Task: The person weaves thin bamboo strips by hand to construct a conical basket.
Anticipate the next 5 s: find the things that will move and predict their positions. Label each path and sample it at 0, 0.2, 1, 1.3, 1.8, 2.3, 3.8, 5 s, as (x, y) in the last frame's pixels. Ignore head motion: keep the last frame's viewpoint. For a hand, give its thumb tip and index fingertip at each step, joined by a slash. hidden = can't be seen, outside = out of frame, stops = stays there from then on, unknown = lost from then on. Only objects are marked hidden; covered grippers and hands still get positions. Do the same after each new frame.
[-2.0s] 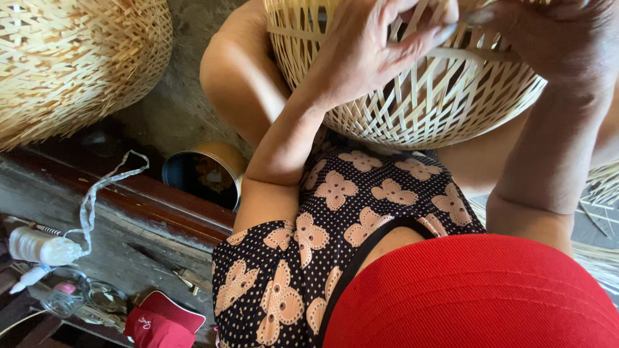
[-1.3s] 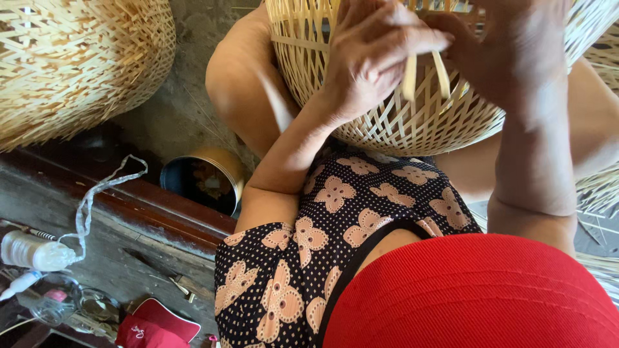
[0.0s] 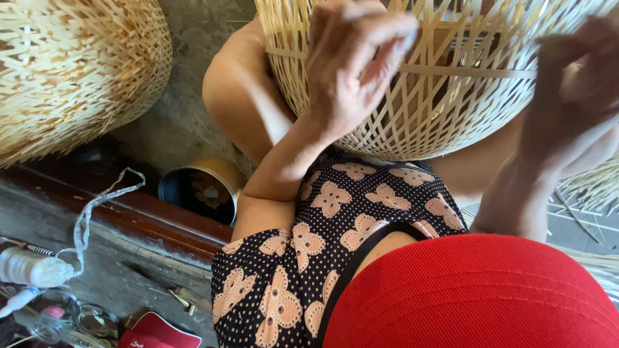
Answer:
open-weave bamboo basket: (421, 68) (427, 66) (426, 59) (424, 59) (406, 68) (411, 67) (425, 65) (437, 66)
left hand: (412, 39)/(403, 25) (433, 56)/(426, 47) (418, 139)/(411, 79) (419, 127)/(411, 68) unknown
right hand: (536, 49)/(565, 31) (480, 102)/(508, 86) (434, 101)/(446, 110) (436, 108)/(448, 114) (517, 55)/(531, 58) (505, 41)/(521, 40) (464, 117)/(483, 110) (509, 42)/(533, 13)

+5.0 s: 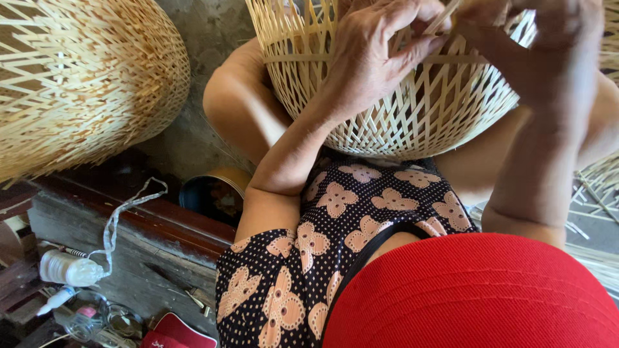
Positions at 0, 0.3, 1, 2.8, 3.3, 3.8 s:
open-weave bamboo basket: (411, 70) (412, 69) (400, 71) (397, 76) (396, 77) (389, 79)
left hand: (437, 38)/(437, 15) (410, 24)/outside (433, 30)/outside unknown
right hand: (478, 41)/(495, 12) (457, 39)/(460, 13) (458, 38)/(474, 24) (456, 30)/(466, 12) (433, 29)/(430, 18) (430, 47)/(435, 29)

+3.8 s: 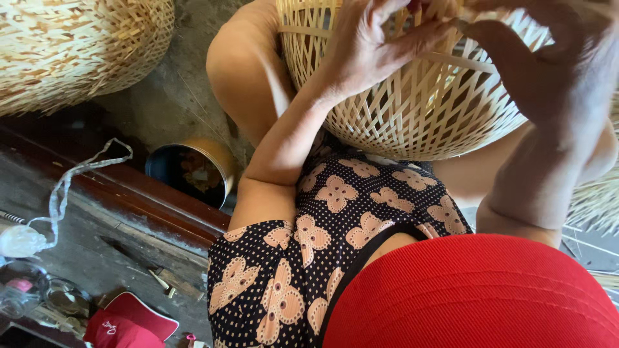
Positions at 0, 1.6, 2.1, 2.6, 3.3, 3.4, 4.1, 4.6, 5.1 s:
open-weave bamboo basket: (426, 70) (405, 61) (424, 67) (434, 58) (453, 60) (451, 61) (451, 63) (457, 73) (452, 70)
right hand: (476, 43)/(489, 24) (545, 59)/outside (525, 37)/(570, 14) (545, 58)/(579, 55) (470, 86)/(482, 93) (466, 91)/(481, 94) (537, 72)/(540, 68) (530, 49)/(549, 25) (539, 41)/(571, 15)

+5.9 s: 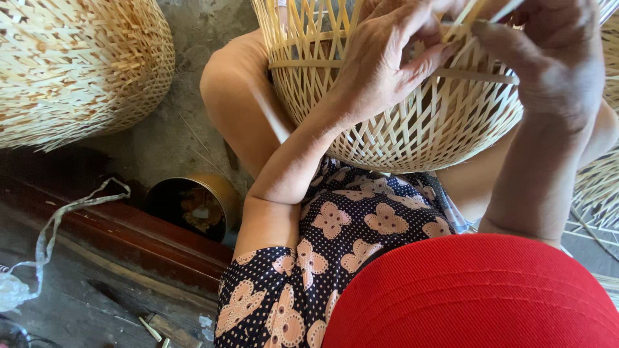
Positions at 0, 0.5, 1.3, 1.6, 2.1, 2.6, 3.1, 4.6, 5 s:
left hand: (446, 43)/(447, 15) (450, 42)/(441, 3) (457, 46)/outside (450, 57)/(445, 37) (455, 55)/(446, 41) (451, 52)/(444, 38) (443, 39)/(434, 14) (434, 25)/(426, 3) (441, 33)/outside
right hand: (479, 33)/(489, 15) (463, 37)/(476, 26) (476, 57)/(492, 50) (462, 36)/(471, 18) (439, 60)/(455, 29) (441, 53)/(449, 28) (456, 47)/(483, 30) (446, 38)/(450, 27) (453, 38)/(465, 28)

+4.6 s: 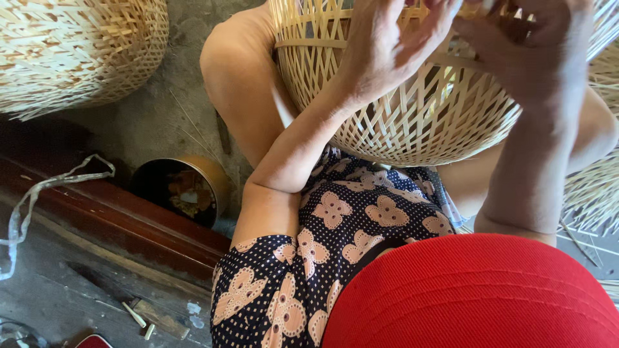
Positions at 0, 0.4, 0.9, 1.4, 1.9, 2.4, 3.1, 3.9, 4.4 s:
open-weave bamboo basket: (418, 72) (422, 73) (425, 74) (422, 73) (423, 74) (417, 75) (431, 69) (455, 86) (452, 86)
left hand: (456, 14)/outside (462, 23)/outside (463, 24)/outside unknown
right hand: (468, 29)/(473, 17) (477, 29)/(491, 19) (497, 41)/(514, 21) (518, 42)/(561, 7) (507, 41)/(533, 2) (558, 69)/(582, 36) (563, 76)/(599, 48) (524, 72)/(543, 50) (517, 76)/(534, 59)

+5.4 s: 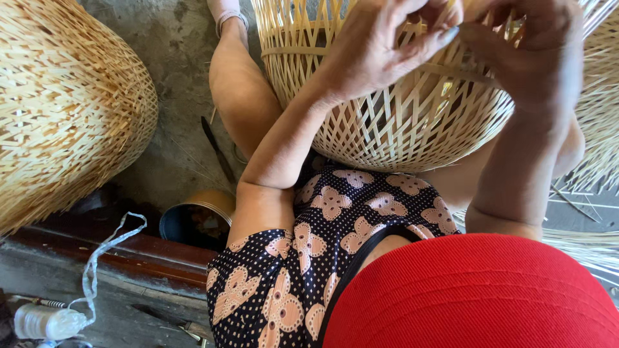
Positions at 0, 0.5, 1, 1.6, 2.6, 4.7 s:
open-weave bamboo basket: (399, 75) (398, 75) (399, 76) (395, 75) (399, 77) (416, 69)
right hand: (461, 37)/(480, 19) (459, 52)/(469, 24) (444, 41)/(445, 31) (430, 52)/(445, 20) (511, 43)/(525, 37) (543, 58)/(553, 52)

